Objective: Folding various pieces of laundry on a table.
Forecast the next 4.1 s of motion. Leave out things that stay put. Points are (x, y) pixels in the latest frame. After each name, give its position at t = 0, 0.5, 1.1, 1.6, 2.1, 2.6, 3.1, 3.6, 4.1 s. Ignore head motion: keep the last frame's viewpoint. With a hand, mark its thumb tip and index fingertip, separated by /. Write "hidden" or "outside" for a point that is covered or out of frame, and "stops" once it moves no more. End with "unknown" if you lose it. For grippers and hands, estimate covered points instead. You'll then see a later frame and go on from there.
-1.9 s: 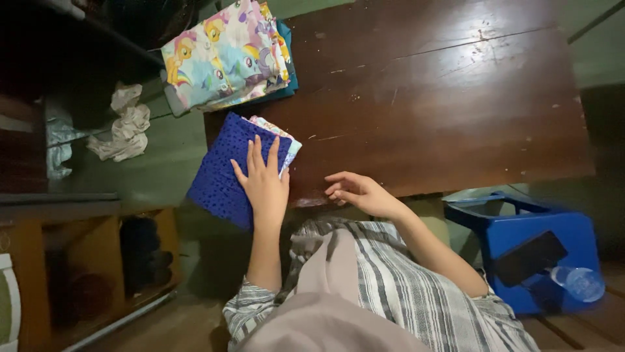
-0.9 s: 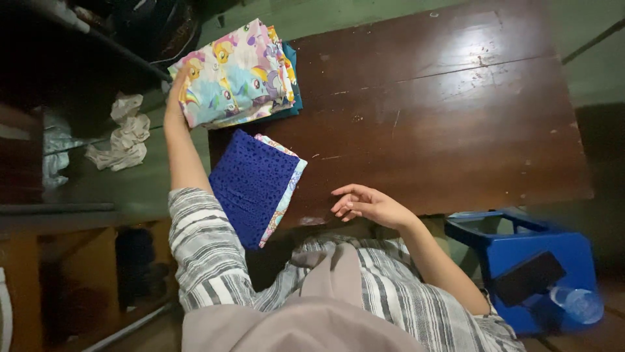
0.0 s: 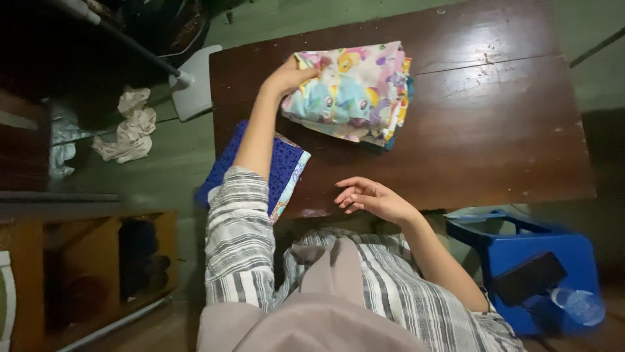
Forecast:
stack of folded clothes with pony-print top: (348, 94) (373, 117) (377, 151) (378, 152) (380, 155) (375, 155) (384, 152) (380, 153) (380, 159)
left hand: (319, 73)/(311, 57) (341, 106)/(335, 89) (334, 141)/(323, 127) (386, 156)/(374, 119) (383, 166)/(380, 131) (350, 159)/(322, 131) (329, 131)/(324, 127) (362, 147)/(347, 115) (380, 197)/(363, 136)
right hand: (353, 196)/(339, 186) (384, 157)/(384, 143) (417, 144)/(431, 125) (403, 152)/(416, 118) (383, 164)/(390, 132) (409, 160)/(427, 133) (436, 157)/(443, 155) (414, 163)/(428, 136) (392, 176)/(398, 145)

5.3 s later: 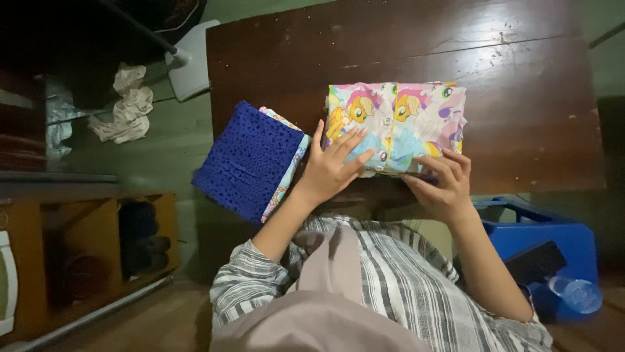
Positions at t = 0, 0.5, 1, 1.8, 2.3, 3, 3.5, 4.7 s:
left hand: (362, 169)/(373, 150) (365, 183)/(374, 149) (367, 177)/(380, 143) (409, 155)/(380, 100) (379, 144)/(346, 103) (327, 143)/(321, 126) (327, 151)/(307, 133) (375, 157)/(339, 118)
right hand: (409, 178)/(408, 178) (392, 189)/(400, 158) (401, 165)/(399, 137) (392, 136)/(409, 102) (421, 136)/(437, 105) (471, 130)/(460, 116) (457, 141)/(469, 126) (398, 140)/(412, 105)

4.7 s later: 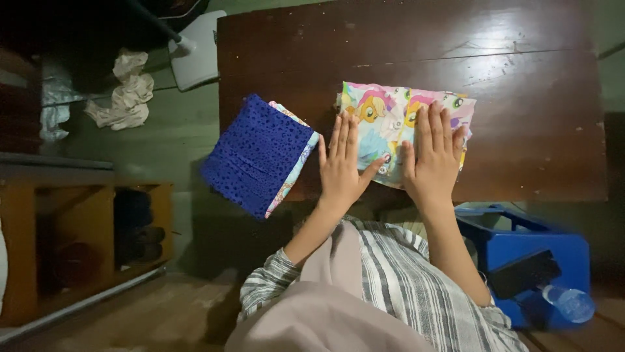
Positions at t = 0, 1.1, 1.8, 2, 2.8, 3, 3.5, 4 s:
stack of folded clothes with pony-print top: (403, 133) (401, 133) (392, 128) (391, 124) (394, 119) (396, 113) (397, 108) (397, 107)
left hand: (384, 159)/(350, 118) (225, 174)/(192, 173) (231, 181)/(205, 182) (232, 181)/(202, 183) (370, 172)/(369, 141) (370, 163)/(371, 132) (367, 165)/(359, 144) (360, 162)/(358, 154)
right hand: (408, 142)/(424, 108) (477, 167)/(486, 146) (434, 141)/(458, 119) (435, 135)/(466, 116) (400, 158)/(411, 131) (400, 150)/(410, 123) (439, 169)/(442, 156) (423, 163)/(424, 154)

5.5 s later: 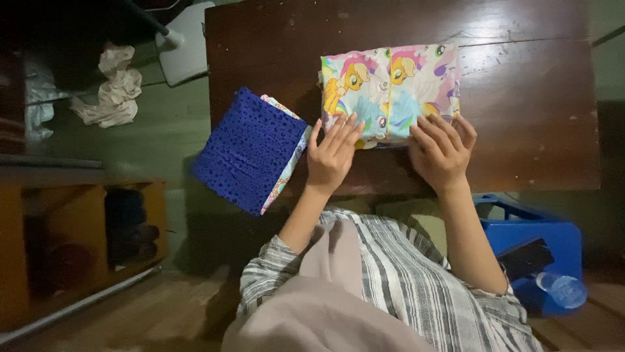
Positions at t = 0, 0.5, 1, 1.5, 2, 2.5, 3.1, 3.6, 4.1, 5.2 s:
folded dark blue spotted garment: (248, 150) (248, 150) (248, 150) (248, 150) (248, 150) (258, 144) (258, 146) (269, 150) (278, 159) (394, 73)
left hand: (352, 140)/(361, 123) (384, 150)/(381, 119) (377, 144)/(360, 110) (373, 148)/(353, 111) (226, 144)/(205, 129) (225, 138)/(210, 128) (226, 141)/(216, 132) (239, 150)/(226, 138) (246, 160)/(231, 146) (260, 160)/(272, 128)
right hand: (412, 140)/(414, 126) (386, 146)/(394, 116) (402, 139)/(422, 107) (408, 139)/(425, 107) (401, 164)/(403, 158) (312, 161)/(299, 153) (286, 169)/(281, 159) (277, 184)/(277, 164) (283, 190)/(275, 176) (393, 109)/(385, 80)

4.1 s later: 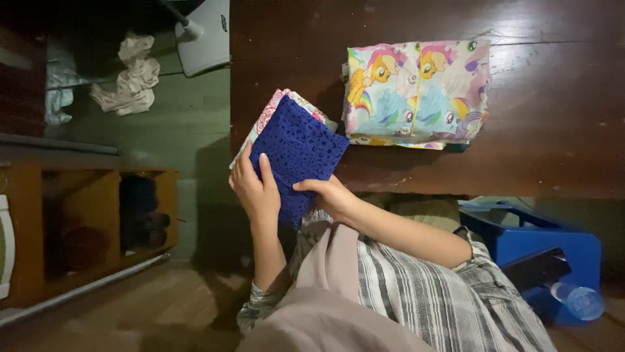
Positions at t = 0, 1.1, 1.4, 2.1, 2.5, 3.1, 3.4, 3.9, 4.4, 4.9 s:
folded dark blue spotted garment: (296, 156) (422, 73) (424, 77) (422, 83) (418, 82) (423, 83) stops
left hand: (264, 156)/(249, 142) (279, 156)/(290, 125) (302, 145)/(316, 122) (348, 126)/(328, 98) (346, 125)/(326, 103) (358, 111)/(349, 89) (410, 103)/(417, 57) (404, 99)/(406, 56) (426, 80)/(412, 32) (415, 71)/(405, 31)
right hand: (299, 188)/(291, 173) (417, 109)/(409, 79) (421, 106)/(414, 81) (451, 113)/(439, 100) (458, 120)/(498, 104) (422, 125)/(427, 96) (407, 107)/(414, 66) (404, 102)/(410, 64) (430, 74)/(433, 36) (429, 70)/(442, 33)

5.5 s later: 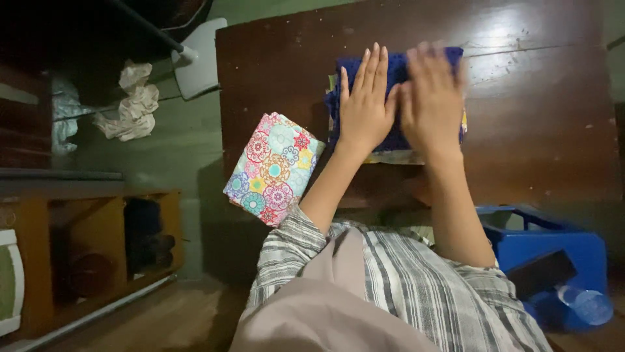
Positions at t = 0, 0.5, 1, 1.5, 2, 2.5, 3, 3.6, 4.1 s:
left hand: (396, 85)/(383, 47) (395, 85)/(382, 48) (367, 74)/(327, 53) (368, 75)/(324, 60) (383, 105)/(378, 63) (390, 123)/(386, 84) (398, 123)/(389, 84) (394, 123)/(389, 83) (387, 127)/(379, 95)
right hand: (400, 88)/(409, 53) (416, 77)/(422, 41) (442, 77)/(463, 58) (438, 80)/(454, 70) (399, 120)/(415, 80) (393, 133)/(398, 99) (376, 146)/(379, 99) (425, 107)/(430, 70) (480, 101)/(472, 77)

